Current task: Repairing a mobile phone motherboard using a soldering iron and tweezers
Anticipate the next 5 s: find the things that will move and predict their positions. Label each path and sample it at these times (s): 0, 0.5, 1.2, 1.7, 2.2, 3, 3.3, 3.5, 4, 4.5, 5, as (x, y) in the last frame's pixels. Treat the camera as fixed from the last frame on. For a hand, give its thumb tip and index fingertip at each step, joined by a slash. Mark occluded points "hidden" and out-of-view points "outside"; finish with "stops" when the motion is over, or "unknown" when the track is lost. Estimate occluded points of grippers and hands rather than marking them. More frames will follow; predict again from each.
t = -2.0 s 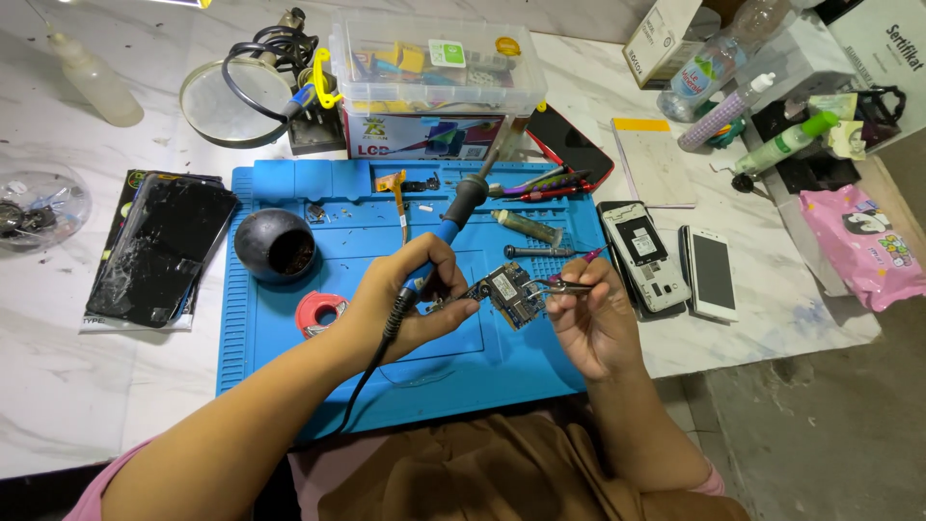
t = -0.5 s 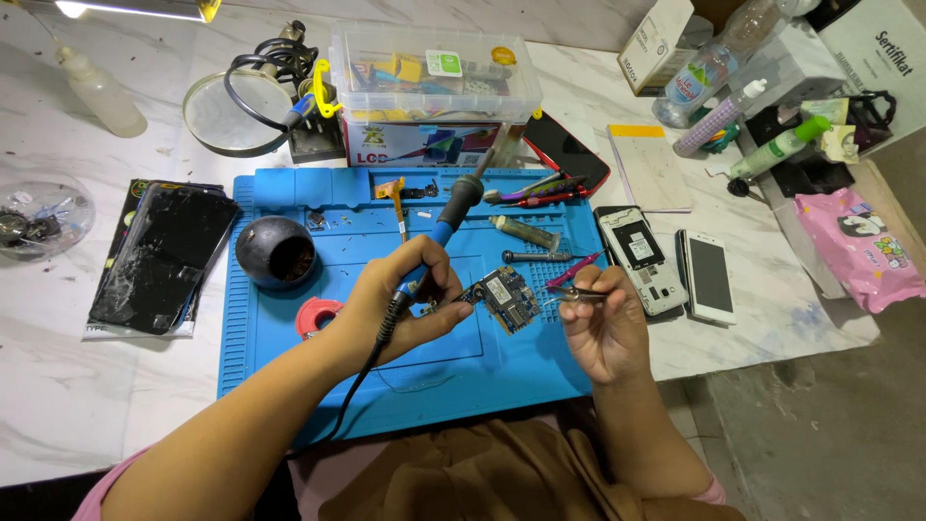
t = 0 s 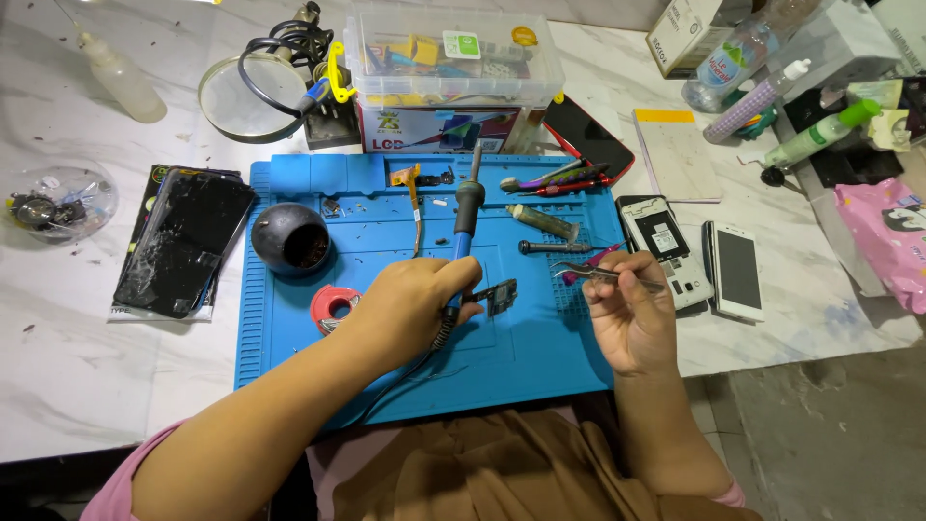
blue-handled soldering iron: (466, 220) (457, 212) (512, 284) (548, 301) (592, 281) (593, 290) (589, 292) (597, 294) (585, 294) (584, 295) (574, 293)
phone motherboard: (491, 295) (483, 300) (465, 298) (465, 298) (465, 298) (486, 300) (489, 301) (485, 302) (488, 304) (468, 303) (463, 298)
curved metal tweezers: (605, 275) (562, 282) (523, 248) stops
left hand: (473, 300)/(462, 290) (467, 278)/(457, 270) (490, 347)/(498, 354) (497, 363)/(496, 377) (374, 363)/(391, 305) (474, 291)/(465, 289) (477, 300)/(487, 295) (458, 305)/(456, 295) (451, 313)/(448, 316) (445, 324)/(439, 324) (464, 315)/(438, 314)
right hand: (626, 274)/(626, 272) (576, 289)/(582, 287) (522, 327)/(529, 329) (548, 348)/(549, 360) (588, 320)/(609, 328) (590, 341)/(603, 337) (580, 340)/(599, 337) (589, 346)/(602, 343) (581, 347)/(595, 343) stops

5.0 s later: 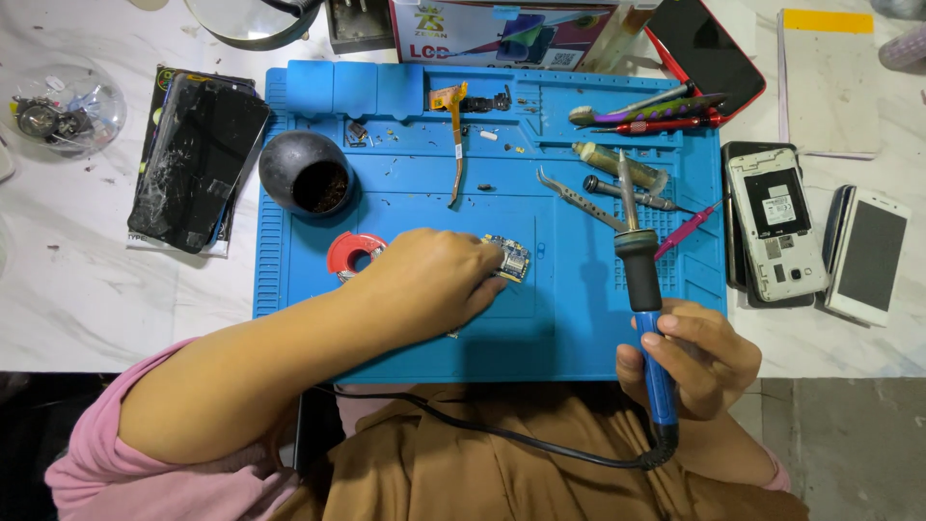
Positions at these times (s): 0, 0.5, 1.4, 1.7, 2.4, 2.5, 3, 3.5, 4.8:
blue-handled soldering iron: (642, 282) (638, 287) (581, 318) (558, 329) (555, 330) stops
phone motherboard: (502, 260) (485, 274) stops
left hand: (500, 282)/(470, 277) (491, 275)/(475, 244) (465, 234)/(451, 238) (474, 237)/(452, 230) (471, 223)/(454, 228) (471, 224)/(455, 229) (469, 225)/(456, 230) stops
right hand: (629, 350)/(650, 345) (627, 353)/(647, 347) (592, 386)/(601, 366) (574, 390)/(579, 372) (571, 388)/(576, 370) (571, 388)/(576, 370) (566, 385)/(569, 368) stops

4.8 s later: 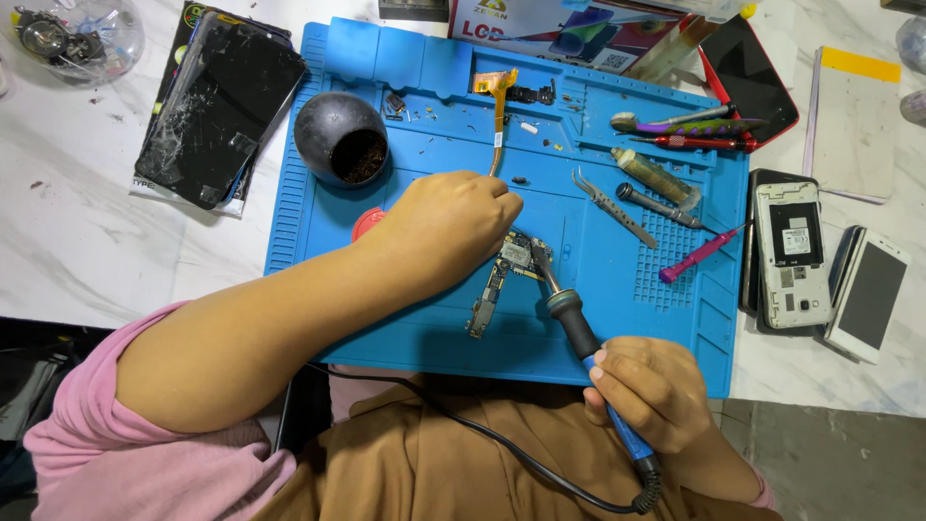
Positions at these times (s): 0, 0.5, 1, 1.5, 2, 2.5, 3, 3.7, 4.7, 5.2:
blue-handled soldering iron: (577, 331) (575, 333) (578, 333) (579, 334) (599, 335) (610, 330) (608, 331) (590, 345) (575, 334) (575, 333)
phone motherboard: (505, 268) (505, 268) (505, 268) (505, 268) (505, 268) (523, 264) stops
thin solder wire strand: hidden hidden hidden hidden hidden (494, 306) (500, 349) (528, 232) stops
left hand: (494, 217)/(484, 224) (492, 225)/(484, 230) (496, 221)/(488, 227) (498, 219)/(489, 227) (519, 217)/(507, 211) (492, 291)/(480, 289) (492, 337)/(490, 336) (513, 234)/(491, 226) (503, 230)/(489, 227) (506, 231)/(491, 230)
right hand: (589, 389)/(593, 374) (586, 392)/(592, 374) (587, 391)/(595, 374) (589, 392)/(595, 375) (603, 395)/(612, 382) (612, 390)/(624, 378) (610, 392)/(622, 378) (598, 408)/(608, 393) (581, 395)/(590, 379) (580, 393)/(590, 379)

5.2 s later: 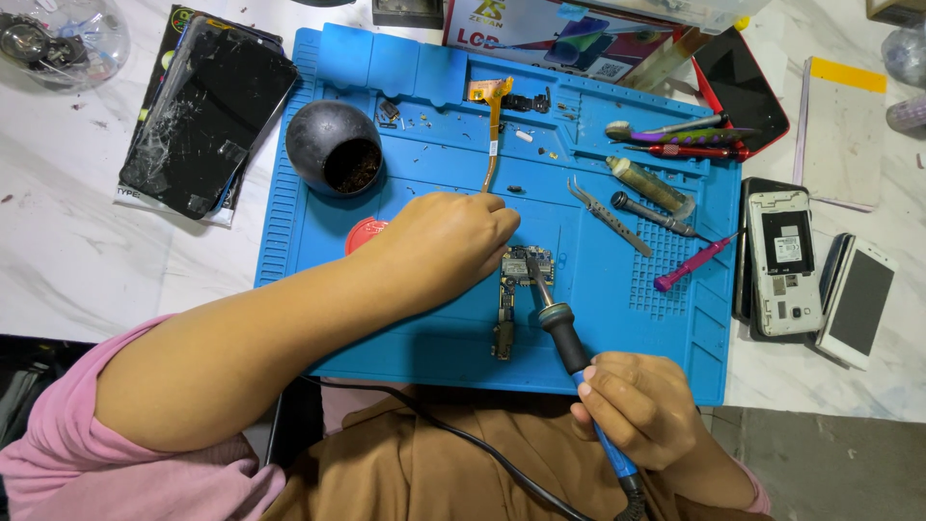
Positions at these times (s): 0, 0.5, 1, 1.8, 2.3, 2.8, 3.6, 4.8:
thin solder wire strand: (516, 239) (514, 237) (512, 236) (516, 235) (504, 238) (492, 242) stops
left hand: (499, 241)/(483, 240) (496, 242)/(481, 239) (485, 229)/(475, 229) (475, 213)/(485, 214) (505, 263)/(504, 271) (502, 315)/(478, 322) (496, 320)/(472, 330) (506, 333)/(475, 334)

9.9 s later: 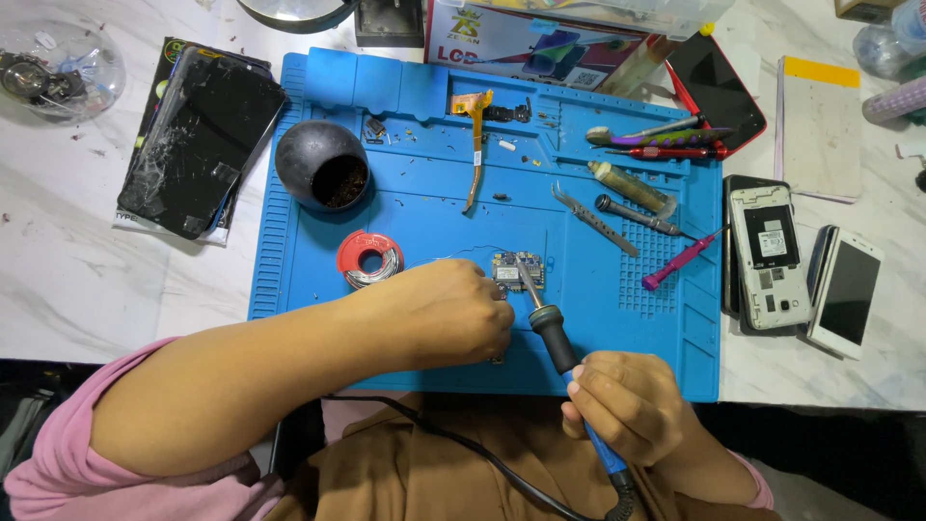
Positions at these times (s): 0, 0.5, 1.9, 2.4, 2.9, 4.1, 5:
left hand: (501, 346)/(479, 341) (497, 331)/(465, 338) stops

